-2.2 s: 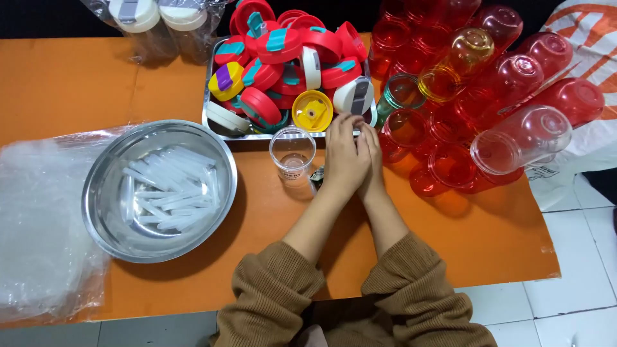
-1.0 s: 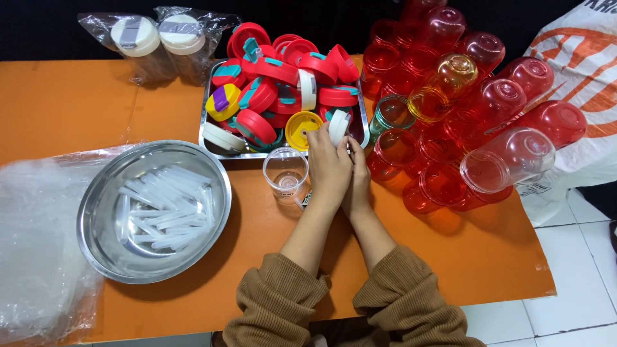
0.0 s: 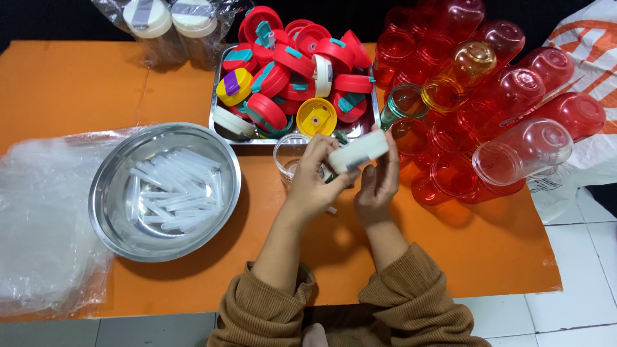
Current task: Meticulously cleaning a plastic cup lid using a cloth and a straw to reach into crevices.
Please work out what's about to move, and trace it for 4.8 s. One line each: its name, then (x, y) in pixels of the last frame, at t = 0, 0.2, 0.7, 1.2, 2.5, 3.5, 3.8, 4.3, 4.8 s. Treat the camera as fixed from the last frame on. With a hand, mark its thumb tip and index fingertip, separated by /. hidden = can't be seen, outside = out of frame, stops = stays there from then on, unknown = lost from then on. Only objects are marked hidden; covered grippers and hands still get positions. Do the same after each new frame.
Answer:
white lid with grey flip tab: (358, 152) (346, 152) (285, 147) (291, 146) (306, 161) (305, 167) (295, 162) (311, 171) (294, 162)
green and white patterned cloth: (333, 172) (333, 172) (330, 166) (350, 159) (317, 156) (312, 173) (296, 185) (325, 163) (288, 189)
left hand: (361, 173)/(341, 164) (347, 166)/(337, 160) (250, 133)/(269, 108) (262, 139)/(285, 110) (280, 145)/(306, 136) (269, 156)/(310, 145) (253, 151)/(294, 139) (276, 157)/(324, 135) (256, 157)/(292, 132)
right hand: (371, 168)/(388, 133) (385, 157)/(389, 129) (332, 172)/(353, 148) (362, 154)/(366, 161) (338, 154)/(322, 144) (330, 180)/(319, 169) (309, 202)/(294, 176) (339, 169)/(331, 141) (301, 204)/(285, 183)

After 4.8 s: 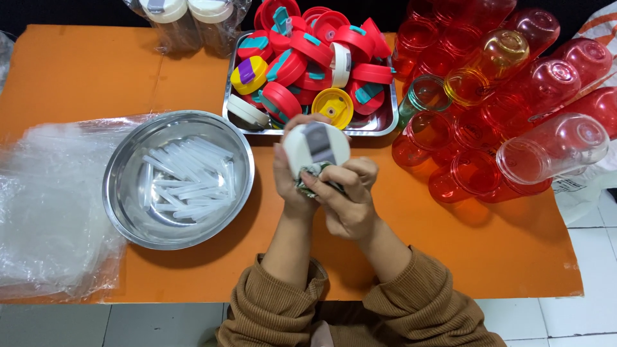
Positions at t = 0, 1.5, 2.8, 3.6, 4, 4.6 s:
white lid with grey flip tab: (316, 153) (313, 151) (313, 152) (315, 148) (315, 153) (331, 158)
green and white patterned cloth: (316, 180) (319, 177) (332, 170) (318, 183) (348, 157) (347, 160)
left hand: (276, 148)/(313, 123) (281, 144)/(307, 115) (279, 148)/(305, 116) (280, 141)/(306, 116) (277, 138)/(307, 115) (298, 142)/(329, 122)
right hand: (320, 197)/(304, 175) (323, 185)/(307, 175) (331, 176)/(321, 163) (323, 186)/(301, 174) (349, 160)/(336, 141) (352, 168)/(331, 155)

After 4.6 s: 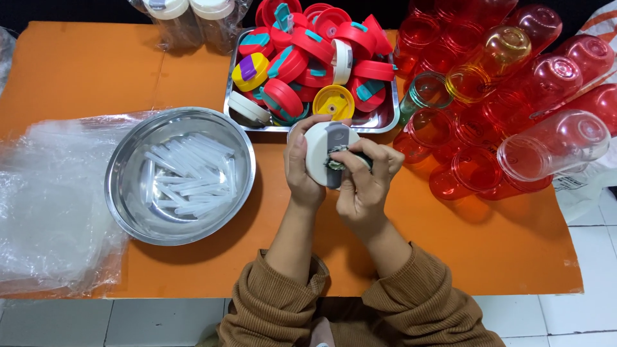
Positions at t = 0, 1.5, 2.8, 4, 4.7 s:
white lid with grey flip tab: (332, 154) (318, 136) (343, 153) (324, 141) (325, 142)
green and white patterned cloth: (347, 157) (338, 173) (387, 165) (342, 168) (350, 165)
left hand: (298, 139)/(329, 119) (320, 142)/(304, 108) (343, 156)/(345, 118) (304, 136)/(312, 112) (313, 139)/(315, 112)
right hand: (352, 164)/(332, 152) (322, 174)/(327, 151) (381, 162)/(373, 139) (331, 176)/(328, 151) (336, 165)/(336, 157)

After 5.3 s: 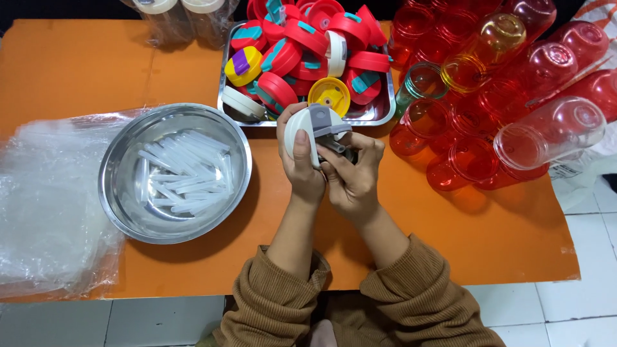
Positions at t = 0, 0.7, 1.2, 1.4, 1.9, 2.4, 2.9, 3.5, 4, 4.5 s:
white lid with grey flip tab: (314, 136) (311, 135) (312, 132) (314, 125) (329, 135) (332, 138) (340, 140) (342, 143) (348, 146) (346, 146)
green and white patterned cloth: (339, 157) (336, 159) (330, 174) (349, 164) (352, 157) (356, 137) (365, 136) (370, 137) (376, 137) (371, 136)
left hand: (299, 132)/(304, 104) (295, 135)/(294, 108) (309, 130)/(301, 102) (324, 129)/(292, 96) (323, 123)/(315, 103) (337, 138)/(320, 111) (345, 142)/(327, 113) (351, 144)/(332, 114) (360, 149)/(339, 120) (355, 141)/(338, 120)
right hand: (327, 160)/(317, 145) (338, 154)/(324, 153) (338, 155)/(323, 156) (362, 152)/(351, 151) (361, 150)/(350, 150) (365, 139)/(347, 140) (366, 136)/(353, 140) (376, 135)/(361, 134) (385, 132)/(364, 130) (396, 128)/(381, 124)

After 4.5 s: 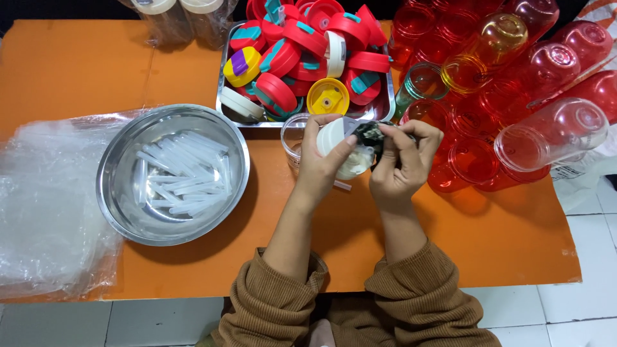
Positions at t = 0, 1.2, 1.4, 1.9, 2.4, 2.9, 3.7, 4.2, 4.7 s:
white lid with grey flip tab: (345, 147) (319, 140) (325, 139) (354, 141) (354, 139) (338, 130) (336, 132) (342, 138) (329, 127)
green and white patterned cloth: (370, 138) (342, 189) (341, 187) (358, 181) (361, 181) (353, 183) (354, 179) (342, 184) (350, 190)
left hand: (354, 143)/(337, 121) (300, 124)/(311, 110) (297, 123)/(312, 106) (358, 148)/(343, 112) (354, 143)/(345, 113) (328, 138)/(315, 106) (329, 138)/(312, 104) (340, 143)/(325, 111) (321, 139)/(302, 106)
right hand: (395, 130)/(380, 126) (326, 168)/(329, 155) (315, 170)/(334, 151) (343, 170)/(362, 149) (351, 157)/(360, 147) (350, 162)/(355, 139) (351, 156)/(356, 141) (352, 164)/(352, 156) (357, 170)/(389, 121)

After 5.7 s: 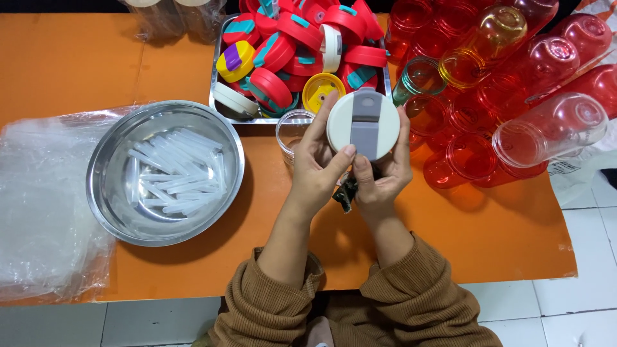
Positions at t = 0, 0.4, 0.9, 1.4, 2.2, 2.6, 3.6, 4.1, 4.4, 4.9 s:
white lid with grey flip tab: (363, 125) (359, 122) (373, 123) (361, 128) (344, 128) (344, 127) (342, 113) (357, 119) (359, 117) (330, 123)
green and white patterned cloth: (345, 192) (343, 192) (355, 195) (348, 200) (356, 187) (352, 186) (360, 190) (352, 193) (347, 191) (368, 176)
left hand: (353, 146)/(331, 93) (352, 143)/(328, 91) (363, 150)/(342, 94) (354, 150)/(333, 96) (322, 123)/(319, 96) (329, 124)/(320, 98) (338, 131)/(310, 90) (354, 146)/(323, 94) (351, 141)/(325, 92) (306, 126)/(303, 91)
right hand: (363, 156)/(406, 111) (365, 150)/(402, 106) (371, 154)/(411, 104) (365, 155)/(397, 112) (352, 153)/(375, 103) (344, 149)/(371, 103) (366, 149)/(373, 94) (362, 146)/(359, 141) (358, 145)/(354, 138) (411, 144)/(398, 113)

